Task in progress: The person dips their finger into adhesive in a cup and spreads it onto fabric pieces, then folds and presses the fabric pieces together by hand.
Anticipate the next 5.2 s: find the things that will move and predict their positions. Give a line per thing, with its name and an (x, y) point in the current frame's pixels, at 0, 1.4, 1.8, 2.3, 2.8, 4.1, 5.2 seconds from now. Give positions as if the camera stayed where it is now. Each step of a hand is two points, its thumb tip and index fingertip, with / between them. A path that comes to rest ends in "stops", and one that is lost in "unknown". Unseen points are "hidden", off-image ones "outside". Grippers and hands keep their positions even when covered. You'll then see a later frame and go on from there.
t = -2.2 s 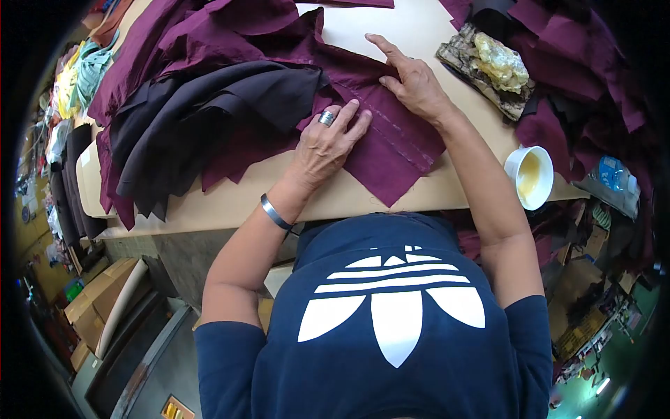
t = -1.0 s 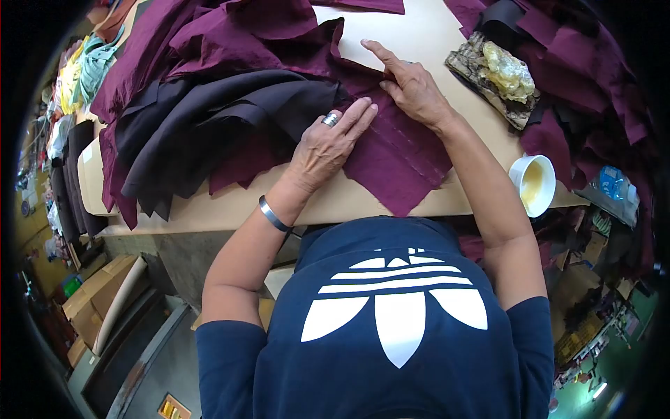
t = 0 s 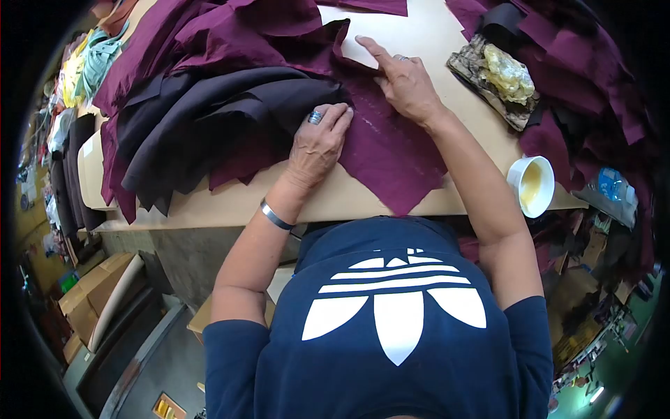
maroon garment piece with dark gray lining: (295, 92) (268, 78) (265, 77) (262, 87) (262, 63) (254, 59) (276, 69)
left hand: (345, 124)/(353, 110) (316, 84)/(315, 78) (318, 85)/(315, 76) (300, 108)/(319, 78) (280, 86)/(315, 72) (283, 78)/(315, 62) (318, 104)/(339, 83)
right hand: (376, 76)/(359, 40) (352, 152)/(333, 111) (349, 150)/(331, 108) (351, 143)/(334, 105) (351, 145)/(332, 106) (351, 146)/(318, 116) (350, 152)/(345, 107)

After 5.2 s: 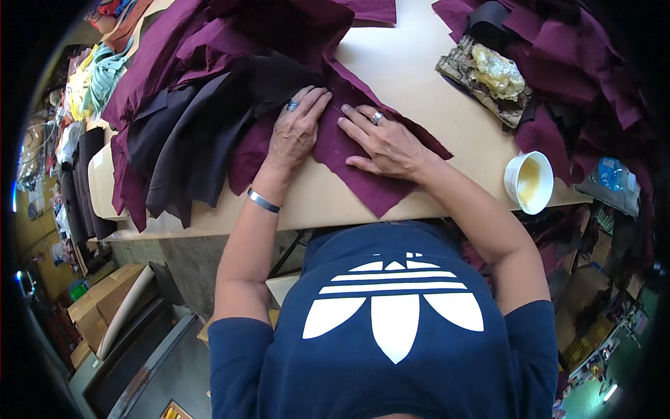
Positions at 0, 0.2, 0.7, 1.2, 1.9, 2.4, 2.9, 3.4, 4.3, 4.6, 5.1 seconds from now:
maroon garment piece with dark gray lining: (272, 84) (273, 80) (274, 79) (238, 88) (240, 127) (252, 139) (258, 140) (275, 120) (277, 135) (281, 140) (272, 145)
left hand: (314, 115)/(331, 93) (313, 114)/(331, 92) (317, 112)/(330, 91) (322, 162)/(325, 100) (295, 167)/(301, 170) (311, 202)/(322, 168) (334, 172)/(336, 146) (351, 149)/(346, 125) (333, 191)/(338, 177) (340, 192)/(345, 177) (347, 194)/(347, 178)
right hand: (346, 159)/(338, 116) (336, 153)/(330, 111) (413, 198)/(400, 174) (402, 162)/(368, 137) (384, 61)/(386, 35) (380, 60)/(380, 38) (431, 41)/(421, 34) (383, 130)/(410, 73) (384, 58)/(377, 26) (400, 75)/(398, 38) (405, 79)/(422, 41)

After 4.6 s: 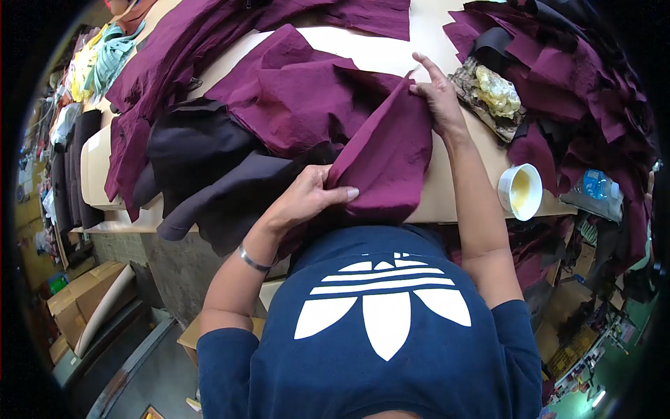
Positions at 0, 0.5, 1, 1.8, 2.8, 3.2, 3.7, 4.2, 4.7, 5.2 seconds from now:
maroon garment piece with dark gray lining: (298, 136) (287, 141) (280, 105) (262, 89) (243, 117) (238, 121) (239, 122) (244, 118) (245, 122) (239, 113)
left hand: (356, 190)/(359, 177) (359, 193)/(358, 179) outside (90, 108)/(102, 94) (261, 167)/(267, 160) (235, 175)/(237, 170) (227, 178)/(231, 173) (211, 181)/(212, 175) (198, 192)/(199, 186) (172, 192)/(170, 183)
right hand: (413, 88)/(414, 55) (418, 92)/(437, 60) (399, 101)/(426, 63) outside (366, 139)/(352, 108) (365, 137)/(356, 121) (382, 84)/(377, 51) (330, 122)/(306, 94) (357, 94)/(367, 53) (320, 118)/(294, 90)

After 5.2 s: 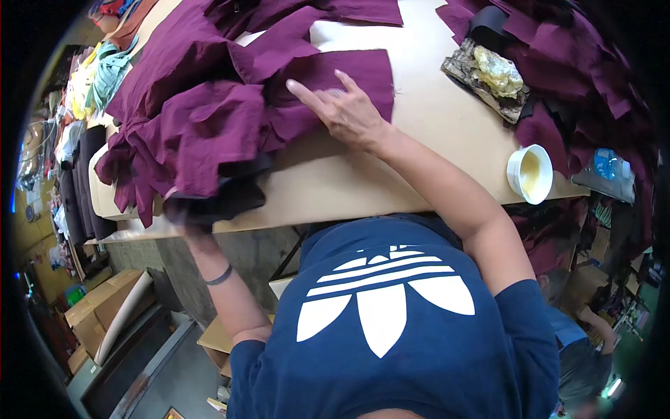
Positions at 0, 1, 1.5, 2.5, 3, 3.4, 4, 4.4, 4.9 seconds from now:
maroon garment piece with dark gray lining: (236, 115) (279, 75) (276, 86) (287, 79) (282, 82) (286, 76) (296, 68) (296, 65) (295, 74)
left hand: (178, 197)/(175, 189) (321, 91)/(325, 84) (335, 116)/(336, 94) (384, 123)/(389, 109) (384, 125)/(379, 109) (379, 114)/(374, 102) (362, 111)/(370, 109) (363, 112)/(366, 103) (386, 130)/(388, 122)
right hand: (316, 112)/(286, 87) (371, 72)/(374, 37) (388, 79)/(394, 44) (417, 100)/(411, 73) (416, 99)/(410, 74) (418, 99)/(410, 77) stops

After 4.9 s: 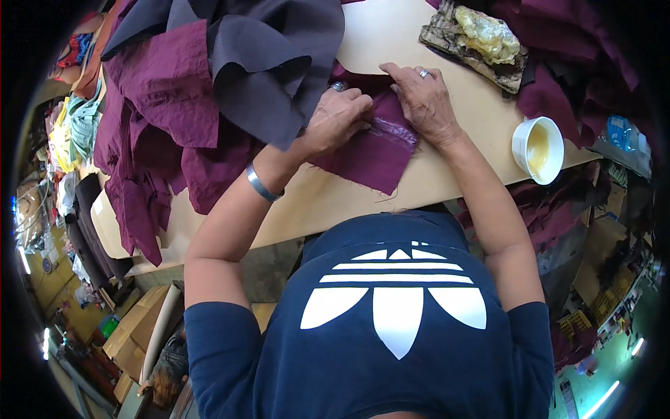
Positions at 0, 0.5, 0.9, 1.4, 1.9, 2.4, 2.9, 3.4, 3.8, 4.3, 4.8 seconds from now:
maroon garment piece with dark gray lining: (251, 89) (254, 90) (256, 91) (258, 91) (254, 90) (258, 89) (253, 94) (246, 97) (247, 107) (251, 113) (254, 115)
left hand: (366, 125)/(367, 116) (379, 130)/(389, 127) (390, 140)/(399, 137) (360, 130)/(367, 121) (310, 103)/(309, 93) (281, 108)/(294, 96) (275, 109)/(287, 96) (324, 127)/(335, 113) (384, 153)/(397, 142) (376, 164)/(397, 149) (380, 176)/(412, 169)
right hand: (398, 86)/(382, 64) (395, 89)/(380, 66) (390, 95)/(378, 69) (398, 91)/(377, 70) (396, 89)/(377, 70) (402, 90)/(379, 71) (401, 89)/(378, 71) (393, 92)/(377, 72) (402, 107)/(387, 76) stops

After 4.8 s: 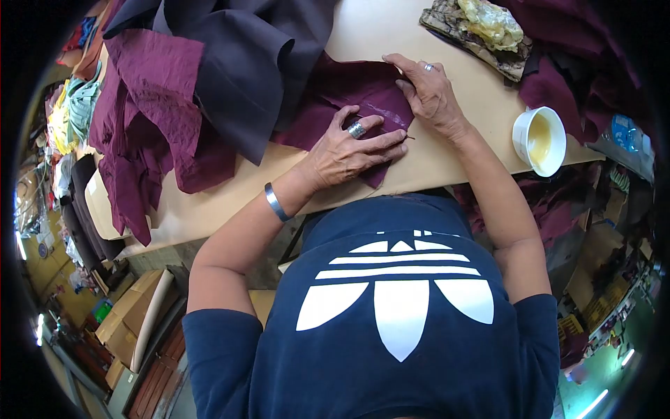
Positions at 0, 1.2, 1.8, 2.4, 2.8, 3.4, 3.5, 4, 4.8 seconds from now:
maroon garment piece with dark gray lining: (246, 89) (238, 99) stops
left hand: (373, 156)/(407, 150) (345, 134)/(365, 110) (337, 132)/(355, 103) (337, 135)/(360, 107) (331, 130)/(350, 102) (315, 127)/(345, 103) (317, 130)/(353, 107) (306, 119)/(326, 94) (309, 125)/(327, 99)
right hand: (402, 84)/(386, 57) (384, 67)/(363, 37) (377, 64)/(354, 32) (366, 79)/(349, 33) (407, 124)/(381, 63) (348, 58)/(317, 21) (348, 59)/(316, 24) (352, 54)/(318, 19) (337, 48)/(307, 20)

